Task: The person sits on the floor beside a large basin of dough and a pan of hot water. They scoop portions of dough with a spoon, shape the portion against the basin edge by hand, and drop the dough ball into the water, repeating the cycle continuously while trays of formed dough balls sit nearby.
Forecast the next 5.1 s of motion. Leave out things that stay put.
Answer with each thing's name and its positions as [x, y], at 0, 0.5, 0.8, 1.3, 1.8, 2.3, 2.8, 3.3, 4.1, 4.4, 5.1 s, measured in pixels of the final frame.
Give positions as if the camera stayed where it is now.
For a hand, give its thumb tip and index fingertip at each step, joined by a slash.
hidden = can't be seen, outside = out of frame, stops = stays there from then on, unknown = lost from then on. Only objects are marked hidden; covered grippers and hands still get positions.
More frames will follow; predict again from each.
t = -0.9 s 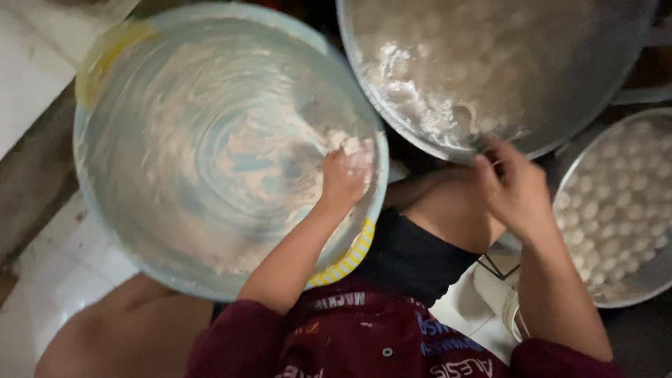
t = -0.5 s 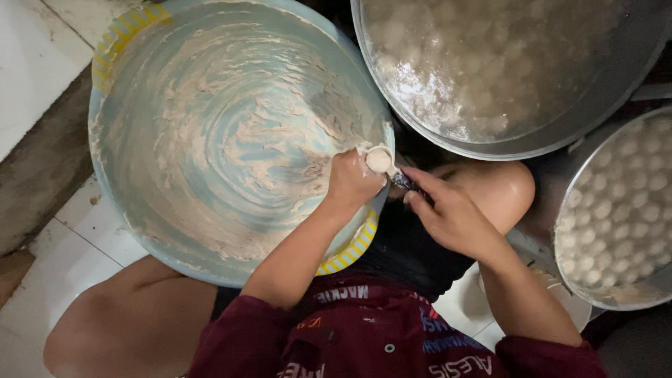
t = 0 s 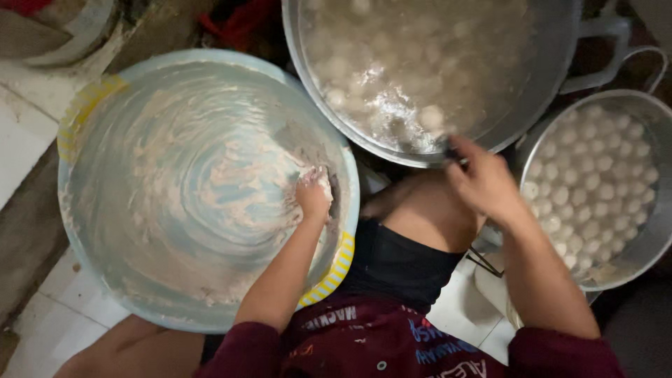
small scoop spoon with dark handle: [448, 147] [422, 156] [364, 190] [410, 169] [436, 148] [370, 193] [467, 106] [381, 179] [434, 127] [443, 115] [368, 182]
handful of pale dough: [317, 183] [328, 171] [334, 176] [312, 207] [330, 174] [343, 172] [330, 185] [333, 176] [327, 175] [331, 165] [297, 166]
small dough ball: hidden hidden [345, 181] [394, 154] hidden hidden hidden hidden hidden hidden hidden
small dough ball: hidden hidden hidden hidden hidden hidden hidden [344, 183] [420, 105] hidden hidden
left hand: [319, 164]/[315, 157] [346, 173]/[339, 173] [353, 181]/[345, 176] [314, 194]/[310, 192] [348, 181]/[341, 176] [356, 187]/[350, 178] [328, 166]/[335, 168] [360, 177]/[346, 176] [339, 163]/[336, 161] [345, 174]/[344, 168] [323, 186]/[315, 179]
right hand: [449, 164]/[448, 137] [430, 176]/[431, 158] [383, 208]/[373, 183] [430, 187]/[419, 166] [446, 169]/[443, 144] [388, 213]/[374, 192] [480, 131]/[482, 108] [404, 199]/[397, 175] [442, 150]/[441, 123] [445, 144]/[448, 127] [392, 196]/[377, 177]

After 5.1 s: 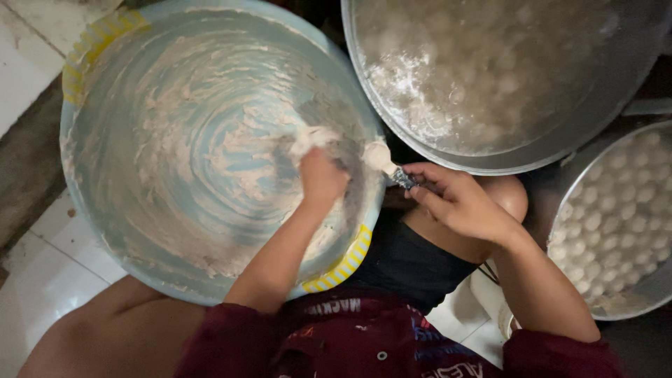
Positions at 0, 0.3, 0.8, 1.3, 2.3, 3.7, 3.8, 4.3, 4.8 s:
small scoop spoon with dark handle: [395, 172] [460, 118] [424, 155] [386, 179] [420, 149] [542, 10] [542, 15] [431, 149] [380, 177]
handful of pale dough: [315, 141] [340, 168] [352, 146] [347, 151] [356, 147] [294, 138] [326, 142] [349, 143] [348, 148]
small dough ball: [376, 155] [443, 96] hidden hidden hidden hidden hidden hidden hidden
left hand: [339, 165]/[332, 158] [348, 153]/[344, 153] [373, 154]/[365, 155] [357, 179]/[348, 172] [378, 149]/[365, 153] [307, 123]/[302, 114] [327, 127]/[323, 121] [367, 147]/[363, 138] [360, 169]/[353, 156]
right hand: [418, 192]/[405, 168] [464, 145]/[468, 113] [444, 178]/[441, 153] [407, 197]/[395, 173] [444, 167]/[435, 149] [540, 54]/[544, 25] [537, 60]/[541, 37] [440, 163]/[439, 145] [405, 194]/[390, 172]

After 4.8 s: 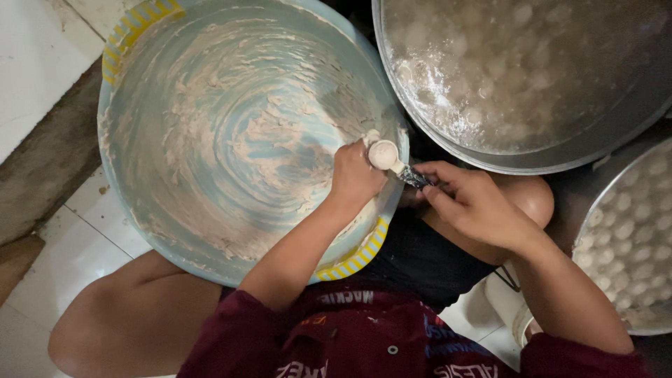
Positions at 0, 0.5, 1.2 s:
handful of pale dough: [370, 142] [350, 183] [371, 157]
left hand: [380, 164]/[375, 150] [360, 158]/[374, 159] [393, 168]/[384, 155]
right hand: [427, 190]/[412, 167] [427, 188]/[417, 161] [433, 201]/[426, 172]

